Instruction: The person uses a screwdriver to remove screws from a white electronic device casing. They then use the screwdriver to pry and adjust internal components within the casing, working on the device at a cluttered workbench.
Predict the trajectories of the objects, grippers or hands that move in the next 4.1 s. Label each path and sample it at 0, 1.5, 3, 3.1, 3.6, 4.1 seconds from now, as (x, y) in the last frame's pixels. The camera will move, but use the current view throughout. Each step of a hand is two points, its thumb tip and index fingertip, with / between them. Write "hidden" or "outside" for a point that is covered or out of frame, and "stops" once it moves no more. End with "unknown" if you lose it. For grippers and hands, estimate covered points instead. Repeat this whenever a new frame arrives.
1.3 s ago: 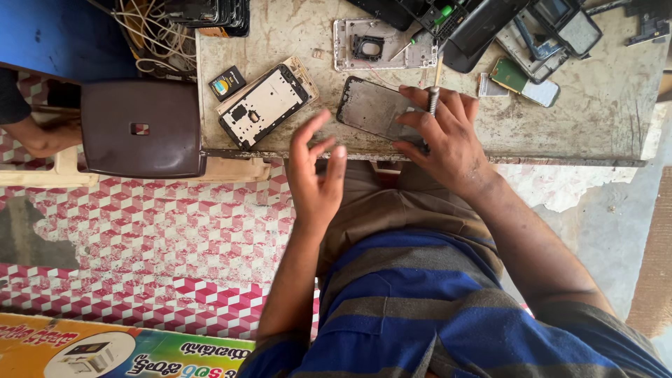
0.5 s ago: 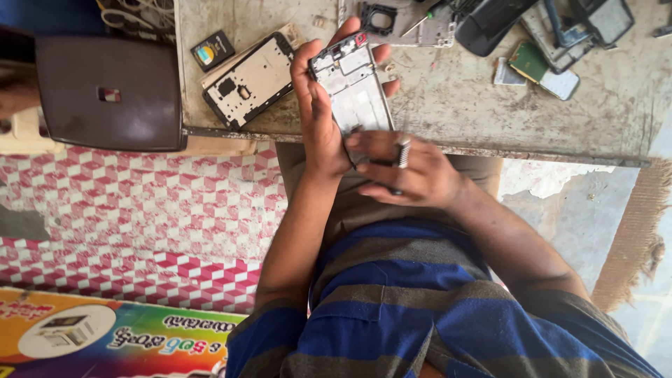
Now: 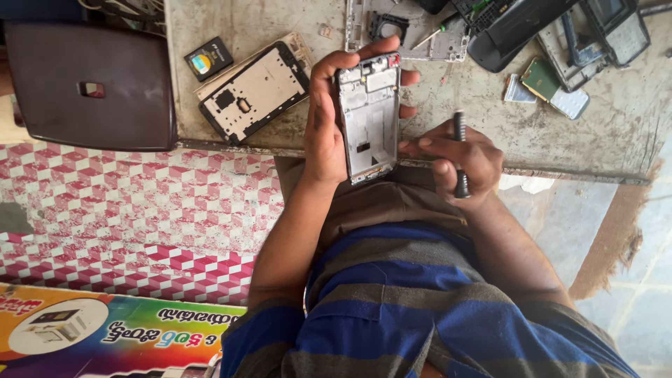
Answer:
silver phone chassis: (369, 119) (390, 110) (412, 108) (415, 106) (425, 116) (415, 115)
black and white screwdriver: (460, 152) (462, 130) (512, 111) (499, 122) (485, 137) (479, 137)
small red phone component: (394, 61) (420, 57) (442, 60) (442, 58) (444, 64) (435, 62)
left hand: (316, 98)/(353, 66) (375, 88)/(391, 52) (389, 94)/(408, 41) (397, 99)/(409, 44) (402, 115)/(408, 58) (393, 108)/(403, 64)
right hand: (427, 153)/(424, 133) (452, 129)/(454, 97) (503, 102)/(496, 101) (481, 109)/(491, 105) (464, 117)/(491, 111) (463, 124)/(476, 112)

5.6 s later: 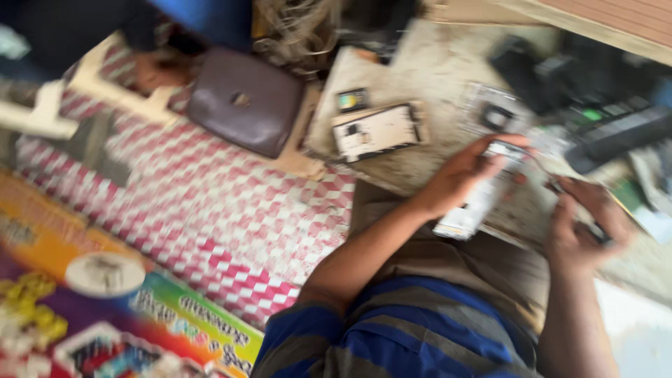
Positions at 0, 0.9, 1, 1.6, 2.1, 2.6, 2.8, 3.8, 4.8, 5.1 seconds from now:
silver phone chassis: (479, 191) (369, 190) (374, 185) (355, 163) (366, 162) (378, 164) (379, 163) (437, 144) (433, 139) (432, 136)
black and white screwdriver: (575, 210) (451, 210) (457, 208) (445, 213) (451, 207) (449, 192) (452, 190) (498, 154) (489, 147) (496, 143)
small red phone component: hidden hidden hidden hidden hidden (407, 135) (409, 134) (472, 107) (465, 98) (467, 95)
left hand: (499, 156)/(522, 145) (374, 149)/(392, 132) (378, 142)/(395, 129) (369, 108)/(384, 103) (373, 117)/(397, 104) (378, 122)/(401, 117) (377, 123)/(402, 117) (459, 114)/(475, 95) (446, 102)/(465, 89) (435, 92)/(465, 85)
right hand: (560, 183)/(559, 182) (438, 202)/(446, 193) (444, 199)/(452, 193) (435, 201)/(445, 184) (441, 194)/(452, 179) (437, 185)/(448, 170) (440, 182)/(449, 168) (479, 134)/(475, 130) (466, 124)/(471, 117) (471, 119)/(476, 116)

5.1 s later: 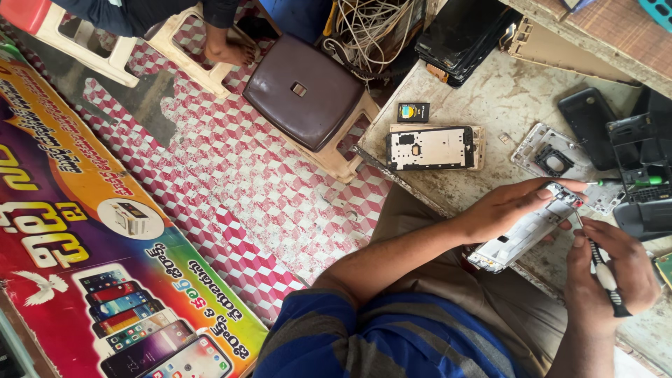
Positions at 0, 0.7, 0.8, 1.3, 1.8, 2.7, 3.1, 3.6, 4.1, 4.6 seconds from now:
silver phone chassis: (523, 228) (525, 224) (528, 224) (529, 217) (528, 223) (473, 224) (462, 222) (454, 219) (479, 226) (525, 219)
black and white screwdriver: (603, 271) (610, 268) (618, 264) (611, 262) (602, 267) (548, 264) (533, 262) (552, 270) (534, 268) (590, 279)
small red phone component: (578, 204) (578, 201) (582, 200) (580, 195) (577, 203) (516, 207) (506, 204) (499, 201) (531, 206) (573, 213)
left hand: (545, 191)/(575, 191) (542, 191)/(577, 188) (546, 194)/(581, 191) (540, 185)/(569, 179) (543, 187)/(568, 185) (497, 196)/(504, 185) (483, 201)/(492, 185) (470, 202)/(488, 190) (497, 202)/(517, 198) (533, 201)/(562, 201)
right hand: (580, 234)/(588, 235) (581, 223)/(593, 227) (586, 221)/(600, 227) (589, 223)/(604, 213) (584, 233)/(600, 231) (538, 244)/(540, 239) (528, 239)/(532, 235) (546, 235)/(543, 233) (537, 237)/(515, 243) (599, 253)/(547, 256)

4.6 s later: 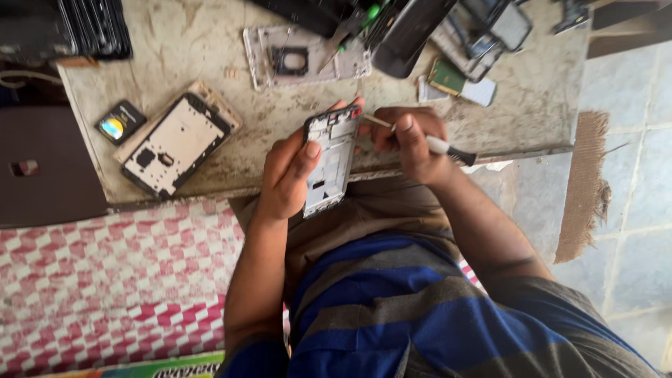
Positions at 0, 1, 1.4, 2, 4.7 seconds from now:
silver phone chassis: (330, 160) (339, 156) (343, 149) (354, 143) (345, 132)
black and white screwdriver: (425, 140) (440, 135) (415, 162) (457, 127) (398, 147)
small red phone component: (355, 111) (365, 114) (365, 105) (376, 99) hidden
left hand: (314, 144)/(340, 104) (324, 148)/(346, 110) (334, 154)/(343, 104) (343, 154)/(350, 126) (322, 121)/(332, 109)
right hand: (407, 119)/(386, 146) (425, 111)/(394, 129) (402, 131)/(390, 130) (444, 103)/(403, 118) (380, 124)/(379, 92)

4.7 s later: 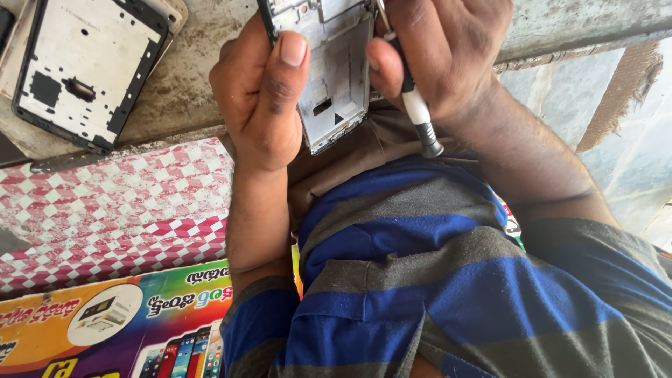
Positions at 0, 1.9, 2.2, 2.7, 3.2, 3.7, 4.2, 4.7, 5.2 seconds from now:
silver phone chassis: (331, 63) (354, 78) (337, 63) (321, 38) (294, 41) (270, 77) stops
black and white screwdriver: (410, 89) hidden (466, 70) (474, 72) (451, 80) (441, 33) (429, 45) (425, 52) (433, 43)
small red phone component: hidden hidden hidden outside (374, 18) outside (342, 4) (341, 18) hidden
left hand: (290, 45)/(309, 25) (311, 18)/(303, 63) (287, 15)/(299, 23) (292, 18)/outside (321, 24)/outside (341, 19)/outside (340, 25)/outside (349, 34)/(335, 4) (328, 18)/outside

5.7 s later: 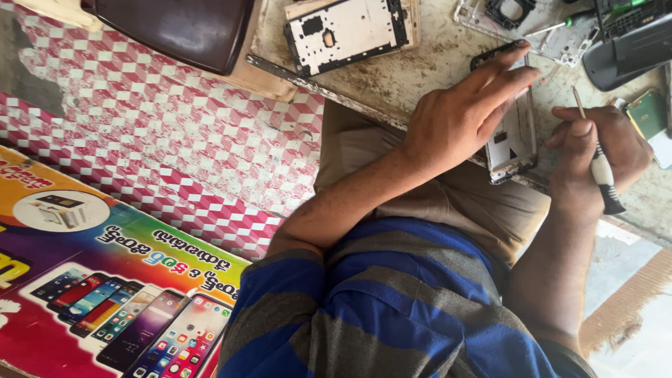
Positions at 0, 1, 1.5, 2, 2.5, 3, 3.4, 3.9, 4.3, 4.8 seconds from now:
silver phone chassis: (506, 113) (506, 113) (506, 113) (506, 113) (506, 113) (520, 116) (508, 119) (493, 66) (407, 27) (342, 48)
black and white screwdriver: (598, 160) (599, 167) (600, 166) (602, 166) (617, 170) (524, 204) (522, 203) (535, 165) (480, 99) (431, 81)
white phone plate with black rim: (346, 29) (346, 29) (346, 29) (346, 29) (346, 29) (346, 29) (346, 29) (353, 43) (261, 79) (243, 92)
left hand: (510, 102)/(530, 72) (349, 66)/(348, 47) (291, 35)/(297, 7) outside (341, 73)/(316, 43) (422, 114)/(411, 88) (352, 77)/(299, 13) (333, 86)/(283, 32) (233, 131)/(162, 79) (198, 151)/(152, 92)
right hand: (588, 128)/(560, 120) (585, 132)/(560, 125) (585, 128)/(562, 125) (589, 131)/(561, 127) (626, 142)/(639, 95) (480, 176)/(522, 155) (492, 172)/(518, 162) (494, 131)/(519, 119) (430, 81)/(445, 56) (387, 86)/(385, 54)

